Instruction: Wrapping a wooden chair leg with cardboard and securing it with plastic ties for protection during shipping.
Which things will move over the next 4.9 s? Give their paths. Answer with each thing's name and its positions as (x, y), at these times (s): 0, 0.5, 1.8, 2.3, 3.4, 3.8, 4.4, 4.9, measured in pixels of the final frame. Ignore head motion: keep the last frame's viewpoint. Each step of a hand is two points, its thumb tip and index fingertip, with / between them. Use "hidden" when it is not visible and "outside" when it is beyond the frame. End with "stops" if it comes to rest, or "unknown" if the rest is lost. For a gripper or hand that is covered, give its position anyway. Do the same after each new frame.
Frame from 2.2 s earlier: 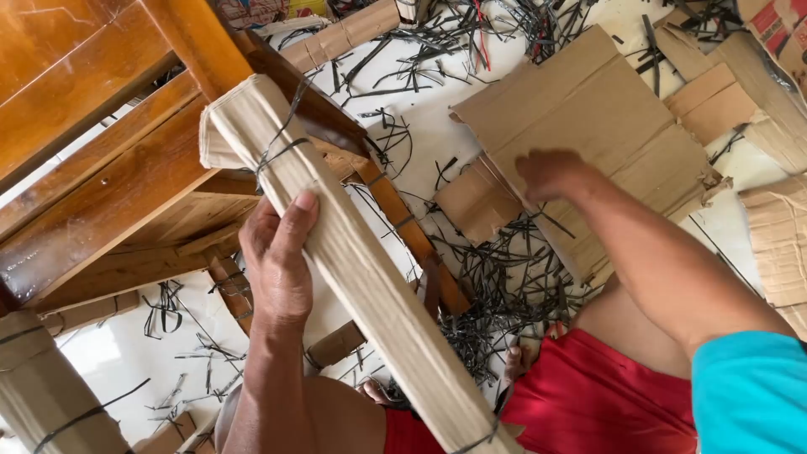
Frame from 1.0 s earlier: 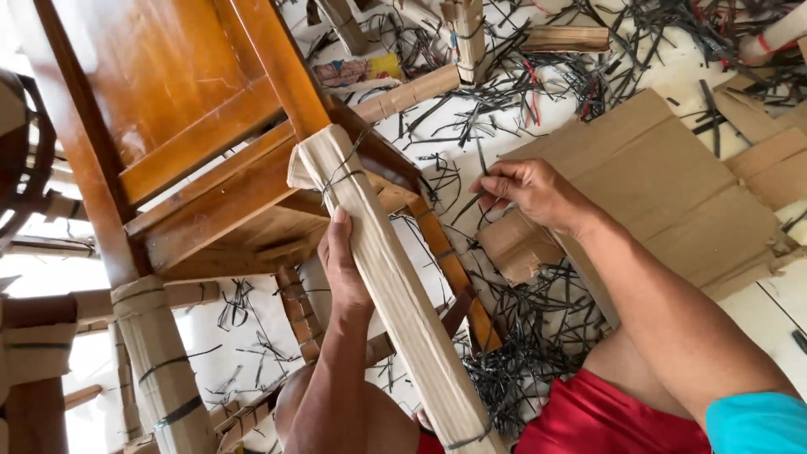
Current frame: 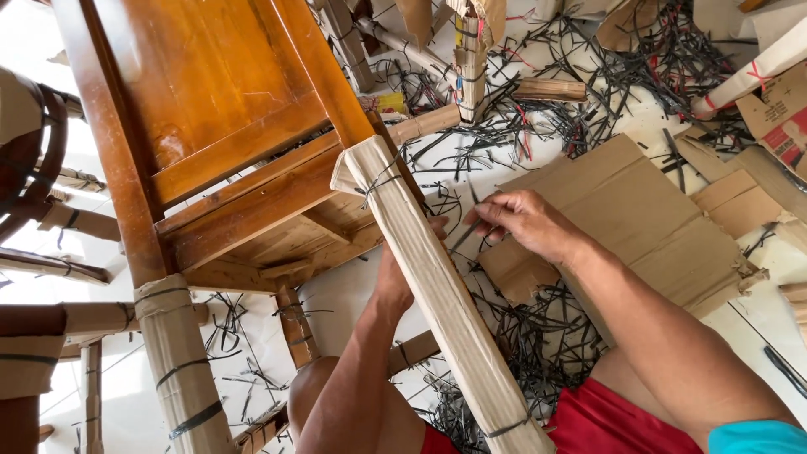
black plastic tie: (474, 217) (451, 237) (469, 254) hidden (504, 224) (439, 226) (449, 218) (378, 242)
left hand: (407, 221)/(432, 217) (448, 242)/(448, 230) (425, 283)/(422, 277) (404, 289)/(402, 286) (443, 289)/(438, 269) (450, 252)/(441, 239) (349, 226)/(374, 234) (371, 228)/(374, 220)
right hand: (481, 210)/(471, 220) (460, 252)/(457, 251) (482, 248)/(481, 246) (540, 280)/(536, 267) (503, 216)/(505, 214) (442, 245)/(449, 245) (458, 207)/(458, 231) (455, 203)/(456, 227)

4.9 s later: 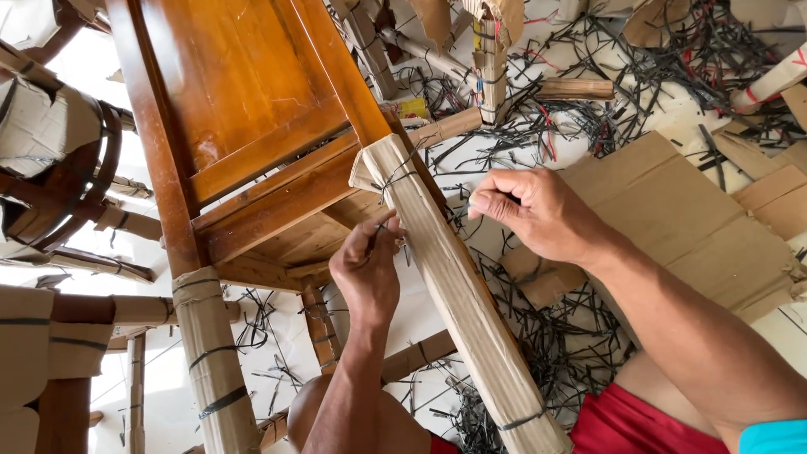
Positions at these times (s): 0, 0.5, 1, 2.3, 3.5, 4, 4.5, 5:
black plastic tie: (401, 235) (429, 217) (409, 253) (422, 233) (424, 247) (424, 244) (421, 236) (407, 255)
left hand: (395, 222)/(397, 215) (426, 226)/(428, 213) (428, 248)/(435, 236) (416, 228)/(421, 233) (427, 248)/(414, 238) (410, 244)/(419, 240) (388, 242)/(393, 230) (419, 257)/(412, 256)
right hand: (474, 197)/(475, 219) (434, 196)/(442, 222) (405, 244)/(423, 261) (429, 211)/(441, 229) (444, 244)/(450, 239) (428, 223)/(417, 222) (450, 210)/(454, 216) (406, 231)/(407, 249)

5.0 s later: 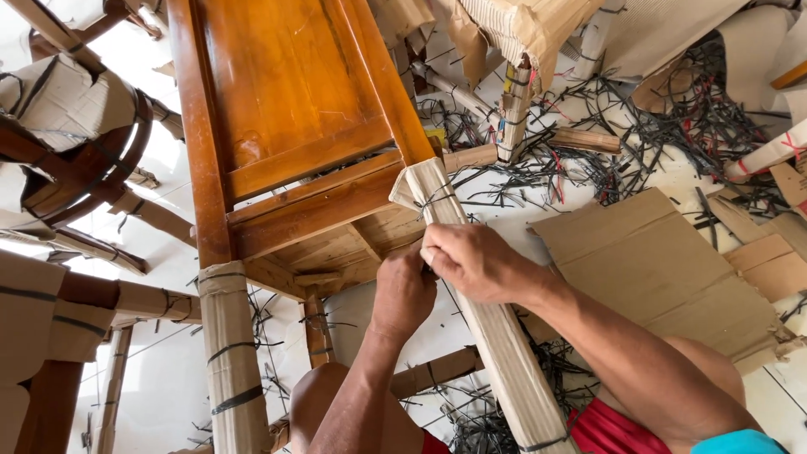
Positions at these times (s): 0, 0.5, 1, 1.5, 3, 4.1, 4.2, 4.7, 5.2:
black plastic tie: (429, 269) (429, 254) (443, 243) (440, 236) (428, 235) (435, 247) (437, 246) (447, 238) (455, 237)
left hand: (436, 272)/(431, 270) (411, 232)/(416, 245) (436, 241)/(432, 234) (443, 242)/(442, 243) (432, 235)/(415, 213) (447, 255)/(437, 247) (446, 251)/(436, 248) (424, 254)/(416, 263) (419, 256)/(418, 263)
right hand: (435, 244)/(432, 262) (439, 225)/(443, 243) (447, 212)/(442, 230) (455, 248)/(445, 216) (446, 241)/(432, 235) (441, 235)/(441, 237) (444, 231)/(443, 238) (457, 215)/(460, 226) (462, 220)/(465, 229)

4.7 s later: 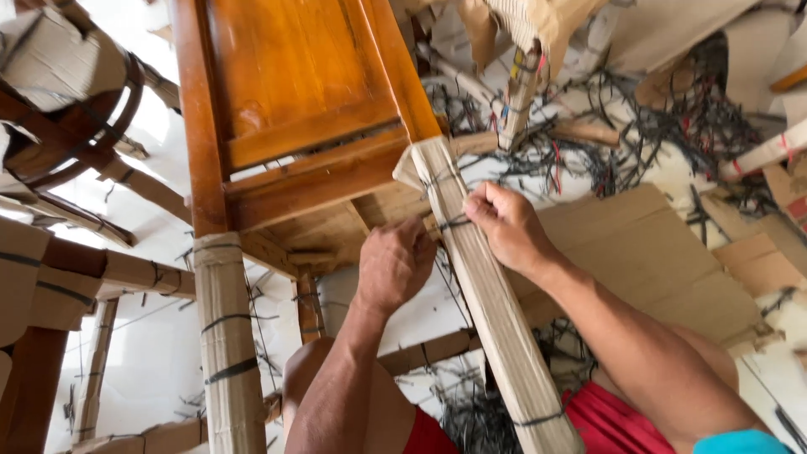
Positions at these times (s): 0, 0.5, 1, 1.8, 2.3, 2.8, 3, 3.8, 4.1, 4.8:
red-handled scissors: hidden hidden hidden (580, 355) (580, 355) (590, 438) (593, 440) (644, 296) (582, 287) (507, 277)
black plastic tie: (453, 223) (461, 222) (457, 222) (460, 217) (472, 216) (459, 224) (459, 224) (469, 210) (472, 206) (456, 216)
left hand: (427, 240)/(419, 249) (422, 242)/(421, 248) (414, 240)/(412, 248) (428, 246)/(425, 257) (437, 246)/(435, 254) (411, 265)/(407, 263) (413, 262)/(407, 256) (467, 197)/(465, 203) (481, 212)/(467, 198) (443, 191)/(433, 176)
right hand: (463, 202)/(465, 214) (468, 206)/(470, 216) (478, 222)/(484, 229) (484, 234)/(490, 243) (485, 239)/(493, 245) (589, 393)/(589, 399) (536, 447)/(545, 440) (634, 335)/(624, 274) (566, 292)/(576, 253) (516, 287)/(519, 244)

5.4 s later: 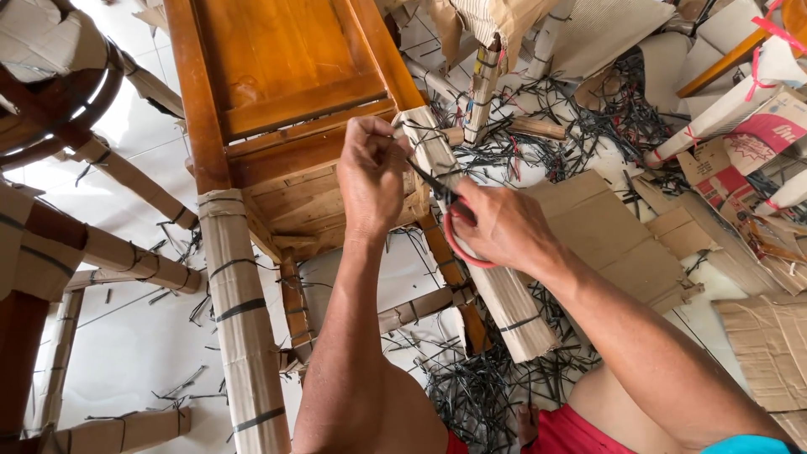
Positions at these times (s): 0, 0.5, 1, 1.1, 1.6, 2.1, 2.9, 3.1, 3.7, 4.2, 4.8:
red-handled scissors: (453, 207) (490, 243) (513, 267) (518, 243) (394, 109) (368, 105) (396, 109) stops
black plastic tie offcut: (395, 134) (366, 129) (332, 114) (294, 123) (292, 142) (311, 135) (362, 139) stops
black plastic tie: hidden hidden hidden hidden hidden hidden hidden hidden (489, 227) (485, 216) (510, 199)
left hand: (398, 137)/(392, 129) (342, 129)/(350, 115) (330, 124)/(341, 130) (300, 124)/(316, 143) (308, 154)/(315, 158) (325, 149)/(333, 152) (450, 251)/(445, 258) (450, 249)/(448, 256) (395, 229)/(399, 233) (455, 213)/(468, 198) (504, 200)/(512, 139)
right hand: (459, 215)/(457, 198) (492, 260)/(504, 239) (521, 277)/(518, 250) (533, 251)/(528, 227) (417, 116)/(408, 96) (386, 112)/(384, 100) (489, 242)/(467, 234) (477, 250)/(455, 246) (498, 219)/(498, 234) (489, 218)/(496, 223) (495, 219)/(499, 226)

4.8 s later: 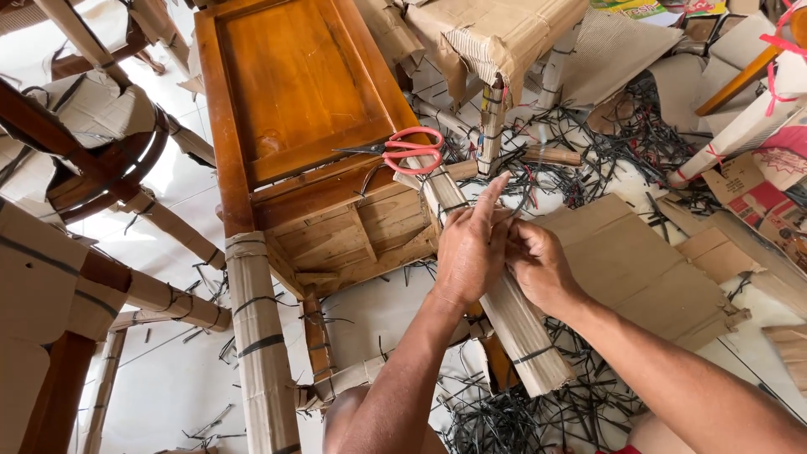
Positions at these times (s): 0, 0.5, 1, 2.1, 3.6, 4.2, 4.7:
black plastic tie: (507, 227) (478, 248) (481, 240) (479, 249) (468, 258) (470, 253) (472, 247)
left hand: (501, 229)/(502, 173) (472, 262)/(472, 245) (474, 253)/(480, 247) (477, 262)/(472, 263) (451, 272)/(448, 288) (453, 265)/(461, 273) (460, 257)/(463, 250)
right hand: (496, 247)/(499, 253) (488, 228)/(491, 246) (482, 243)/(496, 252) (479, 239)/(487, 250) (488, 241)/(495, 255) (491, 240)/(489, 249) (491, 233)/(484, 233)

